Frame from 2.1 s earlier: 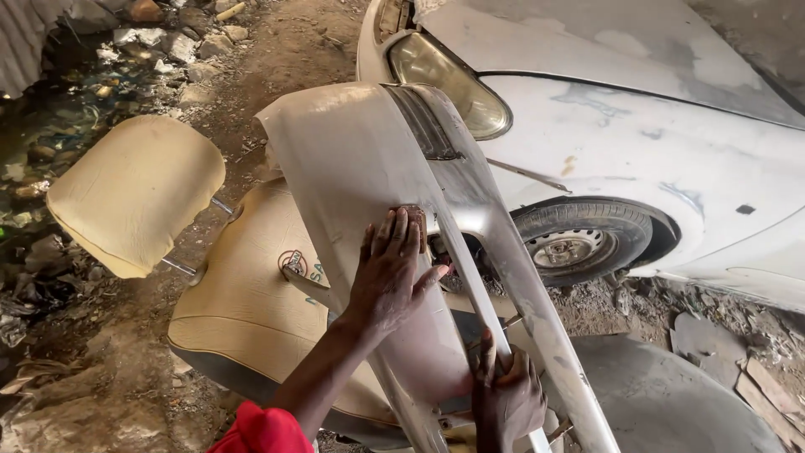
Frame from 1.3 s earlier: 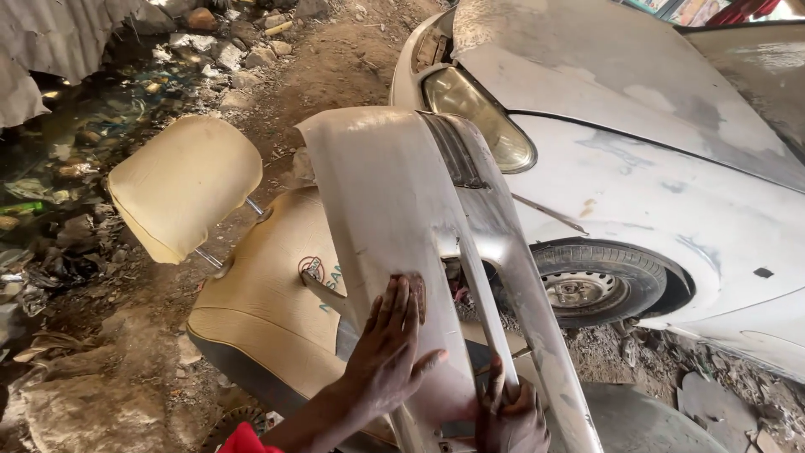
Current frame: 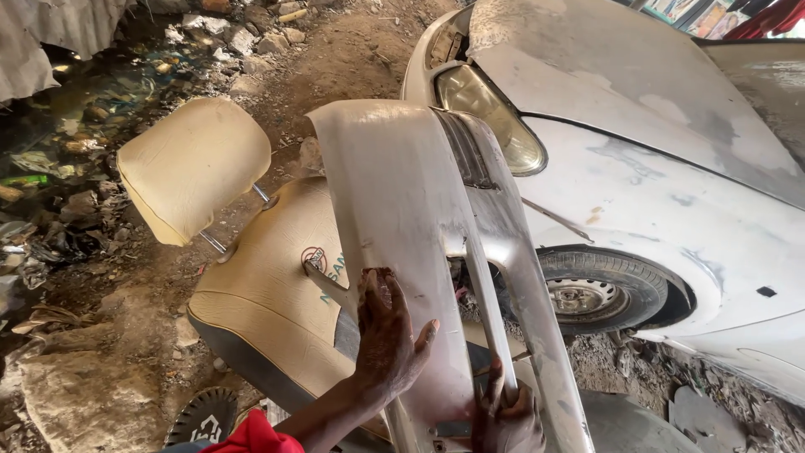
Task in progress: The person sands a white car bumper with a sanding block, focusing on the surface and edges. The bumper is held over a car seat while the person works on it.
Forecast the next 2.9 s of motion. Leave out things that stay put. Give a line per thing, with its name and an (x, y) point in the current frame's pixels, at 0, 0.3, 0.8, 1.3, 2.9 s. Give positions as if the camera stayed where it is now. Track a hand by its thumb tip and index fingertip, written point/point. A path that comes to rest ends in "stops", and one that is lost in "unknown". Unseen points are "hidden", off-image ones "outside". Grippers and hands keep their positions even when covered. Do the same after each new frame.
left hand: (435, 320)/(387, 272) (420, 310)/(374, 264) (419, 309)/(365, 276) (415, 307)/(360, 276) (418, 303)/(360, 267)
right hand: (495, 363)/(499, 404) (495, 363)/(500, 400) (492, 364)/(499, 396) (492, 363)/(500, 387) (494, 364)/(495, 402)

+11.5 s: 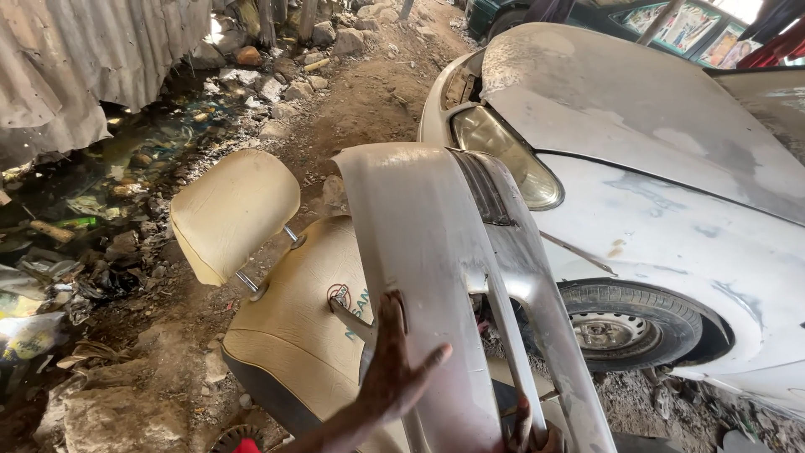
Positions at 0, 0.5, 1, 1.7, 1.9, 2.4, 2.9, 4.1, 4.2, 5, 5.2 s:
small brown sanding block: (394, 308) (387, 291) (387, 277) (402, 308) (391, 271) (397, 276) (396, 283) (398, 279) (406, 299) (406, 278) (403, 287)
left hand: (446, 344)/(391, 293) (438, 331)/(388, 279) (434, 312)/(390, 264) (449, 353)/(406, 299) (435, 304)/(393, 260) (443, 311)/(401, 266) (443, 320)/(399, 272) (448, 320)/(402, 269) (456, 349)/(410, 287) (456, 322)/(408, 267) (455, 334)/(407, 275)

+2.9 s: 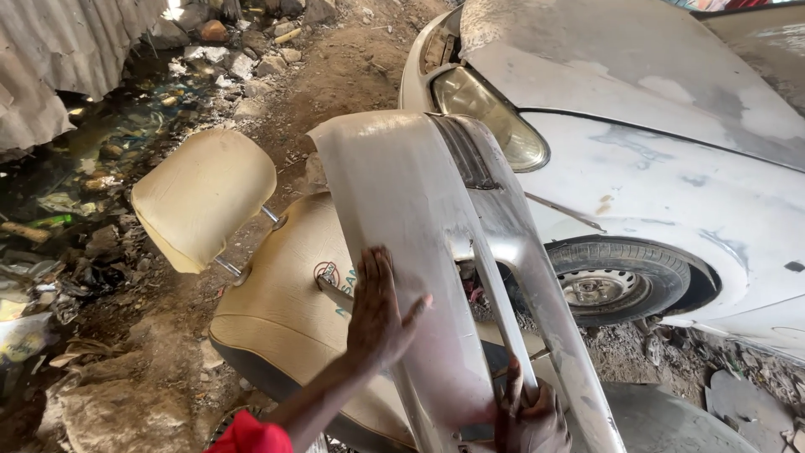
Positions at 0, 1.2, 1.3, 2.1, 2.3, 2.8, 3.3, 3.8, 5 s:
small brown sanding block: (377, 262) (378, 257) (388, 277) (385, 256) (383, 265) (373, 254) (370, 256) (372, 267) (363, 277)
left hand: (427, 295)/(380, 249) (432, 295)/(382, 246) (442, 324)/(391, 265) (439, 296)/(388, 245) (439, 308)/(386, 253) (426, 294)/(376, 242) (421, 284)/(369, 247) (416, 284)/(365, 256) (379, 289)/(360, 265)

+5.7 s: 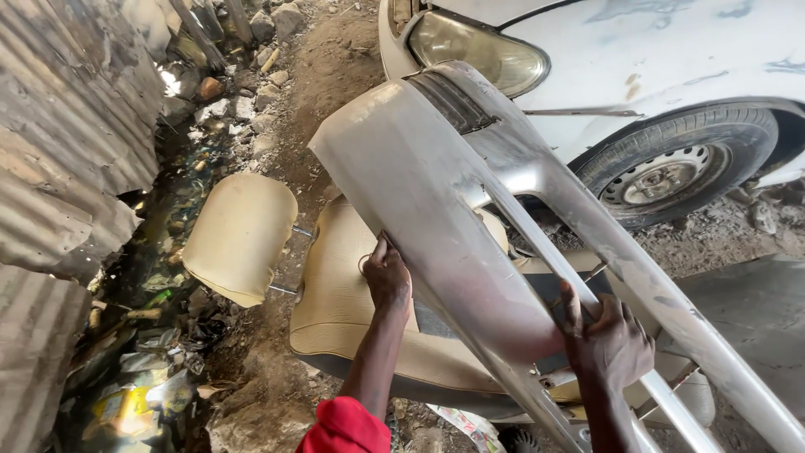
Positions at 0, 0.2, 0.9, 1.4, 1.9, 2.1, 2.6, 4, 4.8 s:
small brown sanding block: (386, 244) (401, 264) (389, 244) (395, 249) (386, 238) (396, 256) (395, 254) (387, 243) (380, 234)
left hand: (391, 257)/(397, 228) (406, 273)/(396, 253) (399, 255)/(382, 233) (404, 251)/(392, 240) (393, 244)/(381, 227) (404, 261)/(392, 246) (403, 260)/(392, 247) (392, 251)/(386, 238) (386, 241)/(376, 225)

